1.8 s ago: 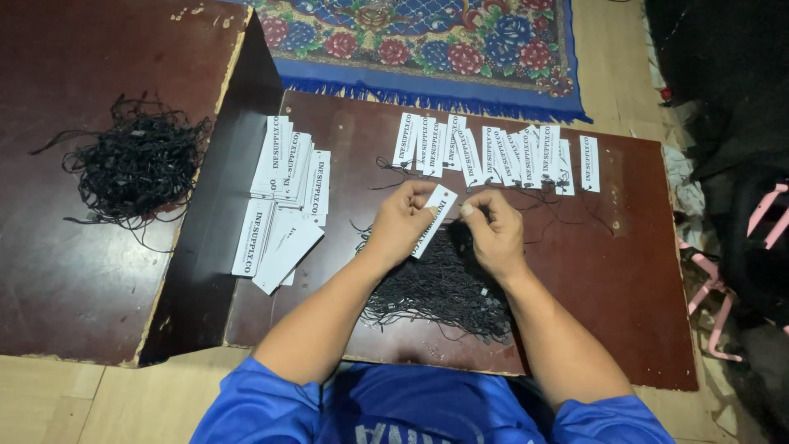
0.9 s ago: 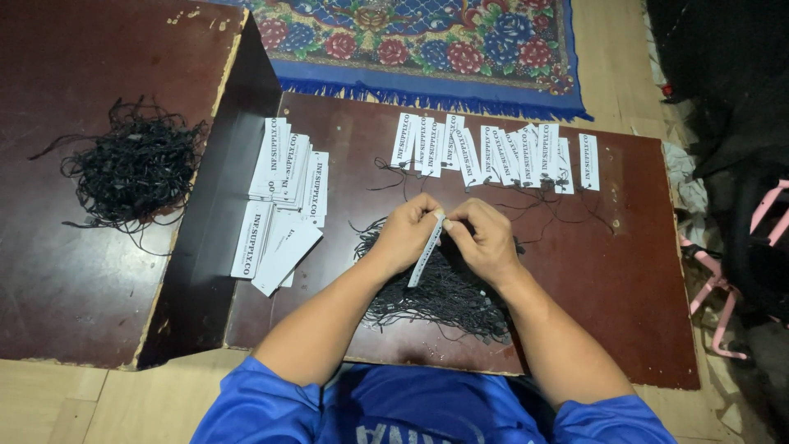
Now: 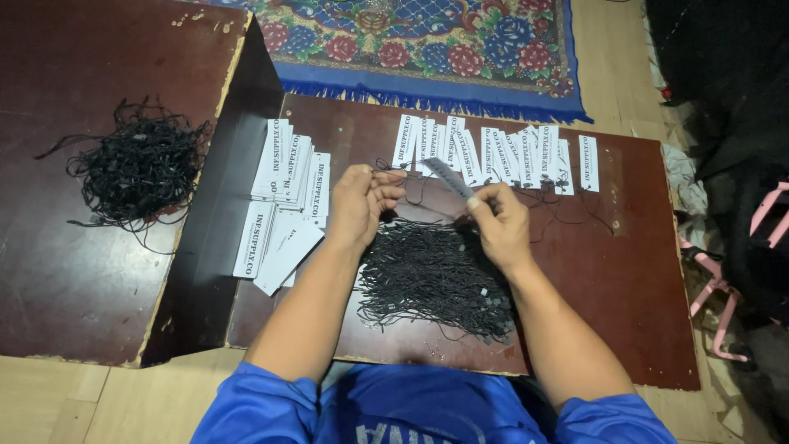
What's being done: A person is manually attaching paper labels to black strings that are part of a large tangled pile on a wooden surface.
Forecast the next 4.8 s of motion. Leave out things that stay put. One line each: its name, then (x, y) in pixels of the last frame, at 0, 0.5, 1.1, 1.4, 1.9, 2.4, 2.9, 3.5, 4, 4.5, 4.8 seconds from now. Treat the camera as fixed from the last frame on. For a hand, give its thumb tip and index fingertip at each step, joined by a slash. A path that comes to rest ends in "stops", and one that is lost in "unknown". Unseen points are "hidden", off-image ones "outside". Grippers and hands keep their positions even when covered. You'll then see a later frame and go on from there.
white paper label: (449, 179) (505, 148) (549, 134) (528, 150) stops
black tag string: (438, 185) (480, 187) (527, 187) (523, 183) hidden hidden hidden hidden hidden hidden hidden
black tag string: hidden hidden hidden hidden hidden (454, 221) (463, 216) (466, 218) (465, 214) (462, 224) (462, 204)
left hand: (368, 172)/(370, 171) (378, 174)/(379, 174) (387, 176)/(387, 175) (388, 175)/(388, 175) (395, 182)/(396, 184) (407, 194)/(409, 195) (414, 198)/(416, 197) (438, 218)/(441, 211) (441, 222)/(447, 208) (452, 241)/(453, 234) (432, 211)/(433, 212)
right hand: (475, 200)/(476, 203) (506, 183)/(509, 183) (539, 177)/(546, 171) (534, 178)/(538, 171) (498, 204)/(496, 199) (490, 226)/(495, 222) (501, 211)/(504, 214) (503, 218)/(496, 213) (494, 221)/(484, 205) (472, 222)/(471, 204) (481, 208)/(480, 189)

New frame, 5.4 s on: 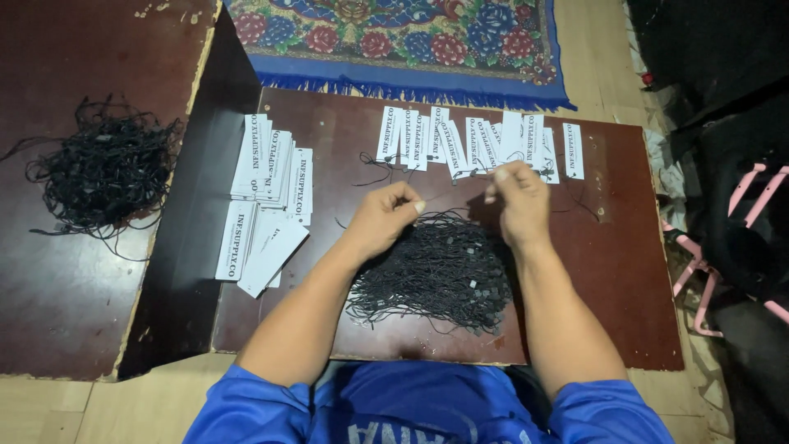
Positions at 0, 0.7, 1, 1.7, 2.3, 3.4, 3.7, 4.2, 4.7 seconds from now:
white paper label: (249, 154) (249, 154) (249, 154) (249, 154) (256, 141) (271, 130) (284, 125) (306, 131) (403, 199)
black tag string: (462, 197) (431, 209) (433, 222) (427, 217) (427, 217) (426, 218) (426, 217) (425, 218) (433, 212)
left hand: (420, 207)/(421, 207) (419, 204)/(422, 188) (429, 208)/(437, 184) (375, 175)/(368, 165) (289, 168)/(269, 162) (279, 160)/(260, 145) (299, 157)/(276, 149) (294, 159)/(278, 141) (372, 185)/(377, 170)
right hand: (498, 174)/(492, 177) (442, 213)/(436, 200) (424, 225)/(428, 224) (431, 215)/(430, 217) (429, 216)/(430, 221) (429, 217)/(430, 222) (429, 217)/(431, 222) (429, 218)/(429, 223) (434, 210)/(435, 213)

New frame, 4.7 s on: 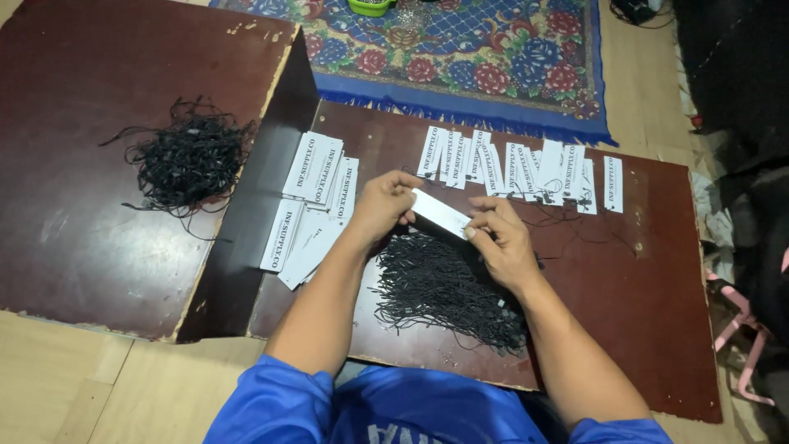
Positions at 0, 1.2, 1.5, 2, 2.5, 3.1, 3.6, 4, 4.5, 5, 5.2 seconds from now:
white paper label: (440, 215) (460, 245) (459, 247) (455, 250) (445, 254) (483, 189) (540, 163) (567, 161) (538, 167) (524, 175) (524, 175)
black tag string: (469, 229) (480, 221) (479, 222) (474, 228) (467, 232) (461, 210) (497, 200) (542, 200) (522, 197) hidden hidden
left hand: (412, 199)/(418, 186) (470, 222)/(476, 210) (471, 224)/(478, 218) (467, 222)/(473, 223) (466, 224)/(464, 232) (425, 192)/(427, 192) (395, 177)/(397, 178) (409, 181)/(411, 183) (417, 186)/(418, 184) (428, 194)/(431, 197) (441, 205)/(444, 202)
right hand: (469, 228)/(471, 231) (482, 219)/(479, 224) (483, 217)/(480, 223) (475, 224)/(474, 228) (469, 235)/(474, 226) (493, 216)/(500, 214) (537, 196)/(546, 195) (554, 194)/(565, 188) (520, 203)/(525, 186) (521, 209)/(520, 198) (507, 237)/(510, 234)

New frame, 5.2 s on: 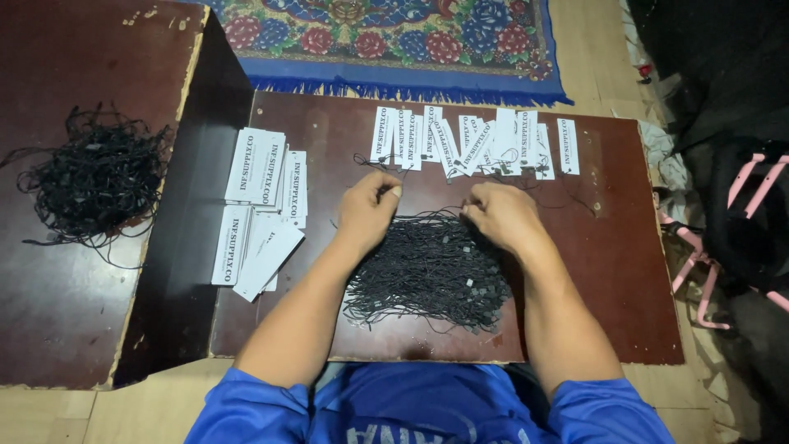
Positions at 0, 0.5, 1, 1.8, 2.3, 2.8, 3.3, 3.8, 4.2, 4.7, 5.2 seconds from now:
black tag string: (435, 211) (441, 211) (441, 215) (463, 204) (468, 200) (438, 208) (431, 216) (422, 214) stops
left hand: (396, 190)/(400, 186) (409, 201)/(413, 195) (436, 234)/(440, 200) (430, 218)/(434, 217) (423, 214)/(425, 213) (414, 208)/(418, 196) (426, 213)/(432, 188) (413, 206)/(418, 191) (354, 171)/(346, 165) (276, 170)/(264, 168) (274, 171)/(261, 165)
right hand: (469, 212)/(472, 209) (475, 216)/(482, 215) (453, 220)/(446, 210) (503, 186)/(496, 184) (566, 177)/(556, 169) (464, 202)/(462, 194) (425, 227)/(426, 224) (428, 212)/(427, 216) stops

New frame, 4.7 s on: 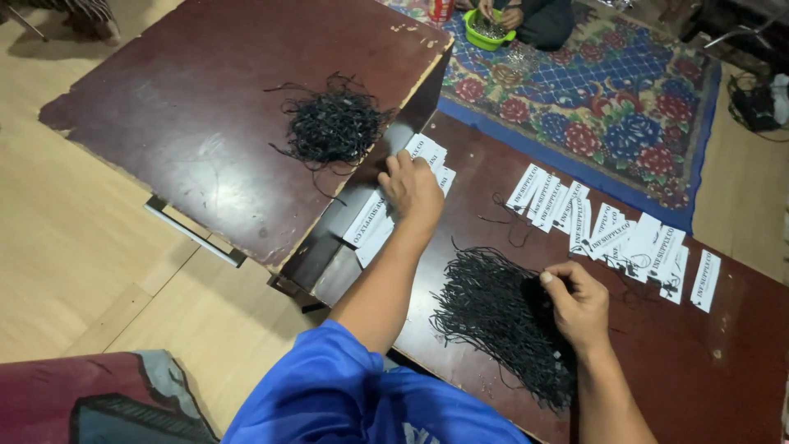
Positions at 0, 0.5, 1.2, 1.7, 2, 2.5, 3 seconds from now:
white paper label: hidden hidden (432, 165) (445, 165) (504, 207) (550, 264) (545, 278)
black tag string: (540, 275) (542, 275) (539, 274) (540, 274) (546, 275) (573, 268) (569, 269)
left hand: (427, 177)/(420, 172) (425, 177)/(419, 168) (433, 180)/(420, 168) (446, 174)/(439, 165) (500, 215)/(510, 194) (540, 271)/(567, 250) (553, 277)/(568, 256)
right hand: (546, 273)/(545, 274) (546, 273)/(545, 274) (543, 275)/(542, 276) (543, 274)/(542, 278) (549, 272)/(548, 276) (574, 263)/(573, 268) (571, 265)/(569, 271)

